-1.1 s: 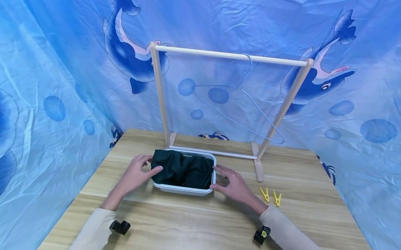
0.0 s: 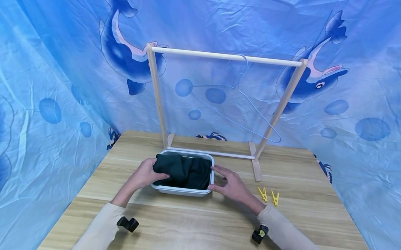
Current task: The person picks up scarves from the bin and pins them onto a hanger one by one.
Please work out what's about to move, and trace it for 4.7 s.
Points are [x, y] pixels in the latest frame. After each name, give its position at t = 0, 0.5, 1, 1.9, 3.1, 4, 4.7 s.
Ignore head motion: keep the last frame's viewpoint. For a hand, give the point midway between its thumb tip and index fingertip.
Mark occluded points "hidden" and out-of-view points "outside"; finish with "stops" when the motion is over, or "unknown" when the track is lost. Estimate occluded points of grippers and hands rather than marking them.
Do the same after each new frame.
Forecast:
dark green fringed scarf: [182, 171] [182, 171] [183, 171] [184, 169] [181, 167] [178, 157] [176, 150]
left hand: [162, 174] [157, 174] [167, 166] [168, 162] [167, 153] [160, 137] [157, 120]

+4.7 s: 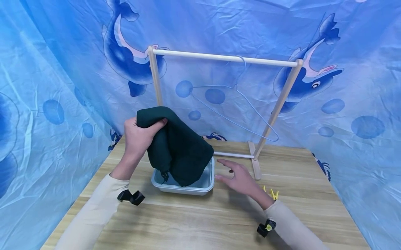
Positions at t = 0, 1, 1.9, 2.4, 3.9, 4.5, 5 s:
dark green fringed scarf: [177, 147] [182, 150] [188, 150] [189, 151] [196, 145] [200, 152] [203, 151]
light blue wire hanger: [235, 94] [235, 94] [235, 94] [236, 95] [242, 83] [232, 102] [223, 114]
left hand: [158, 119] [162, 122] [169, 124] [171, 125] [177, 119] stops
right hand: [213, 169] [254, 115] [255, 111] [261, 109] [272, 97] [261, 116] [250, 128]

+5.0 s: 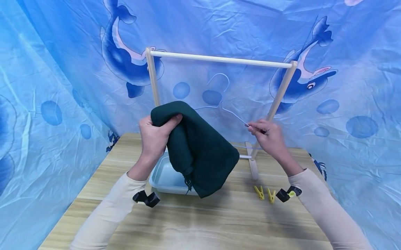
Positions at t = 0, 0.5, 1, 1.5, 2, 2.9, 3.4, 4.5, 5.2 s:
dark green fringed scarf: [199, 148] [201, 145] [205, 147] [205, 149] [204, 155] [202, 156] [196, 155] [199, 158] [209, 158]
light blue wire hanger: [219, 113] [215, 120] [206, 121] [203, 122] [200, 124] [200, 121] [201, 124] [202, 122] [199, 126]
left hand: [174, 114] [177, 113] [182, 118] [184, 124] [189, 133] [189, 132] [181, 129] [187, 129] [189, 127]
right hand: [245, 127] [239, 135] [231, 139] [228, 140] [226, 142] [226, 141] [228, 139] [229, 138] [225, 144]

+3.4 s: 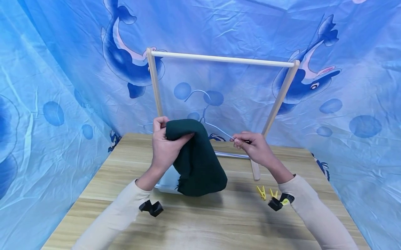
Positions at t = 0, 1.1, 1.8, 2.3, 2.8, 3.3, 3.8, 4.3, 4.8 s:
dark green fringed scarf: [197, 158] [200, 161] [210, 161] [208, 153] [206, 153] [206, 162] [204, 168] [199, 162] [196, 160]
light blue wire hanger: [203, 126] [203, 124] [200, 128] [200, 130] [202, 126] [206, 122] [206, 123] [209, 119] [208, 118]
right hand: [230, 141] [231, 140] [226, 146] [226, 146] [227, 146] [231, 142] [233, 141] [237, 137] [238, 135]

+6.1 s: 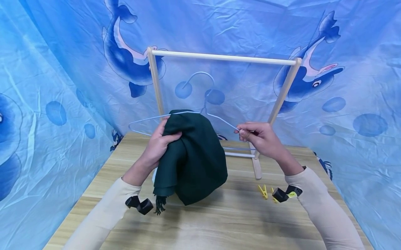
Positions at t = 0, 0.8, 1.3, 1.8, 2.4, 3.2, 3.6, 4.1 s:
dark green fringed scarf: [191, 158] [194, 163] [198, 162] [198, 162] [199, 163] [198, 168] [200, 166] [196, 161]
light blue wire hanger: [204, 117] [203, 118] [205, 116] [204, 116] [202, 116] [201, 120] [199, 123] [196, 124]
left hand: [176, 125] [171, 133] [179, 142] [180, 142] [187, 143] [187, 139] [182, 135] [175, 131]
right hand: [235, 132] [236, 133] [238, 131] [238, 132] [236, 133] [233, 136] [231, 138] [229, 141]

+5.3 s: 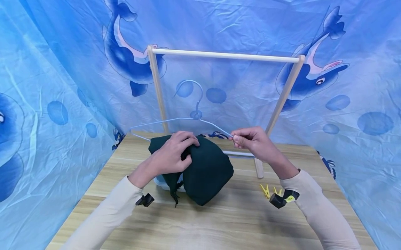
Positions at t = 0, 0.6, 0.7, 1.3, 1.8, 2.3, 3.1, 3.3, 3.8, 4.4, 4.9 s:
dark green fringed scarf: [196, 167] [197, 167] [196, 167] [190, 157] [196, 160] [198, 160] [196, 165] [195, 161] [190, 158] [193, 162] [195, 163]
light blue wire hanger: [195, 123] [195, 123] [195, 123] [189, 126] [192, 119] [193, 115] [189, 120] [189, 118] [185, 123] [191, 113] [190, 115]
left hand: [191, 150] [191, 143] [190, 139] [179, 123] [191, 136] [195, 145] [203, 153] [202, 147] [192, 129] [198, 144] [200, 155]
right hand: [229, 140] [228, 140] [227, 141] [222, 145] [224, 137] [227, 133] [224, 135] [223, 136] [217, 144] [221, 134] [222, 135]

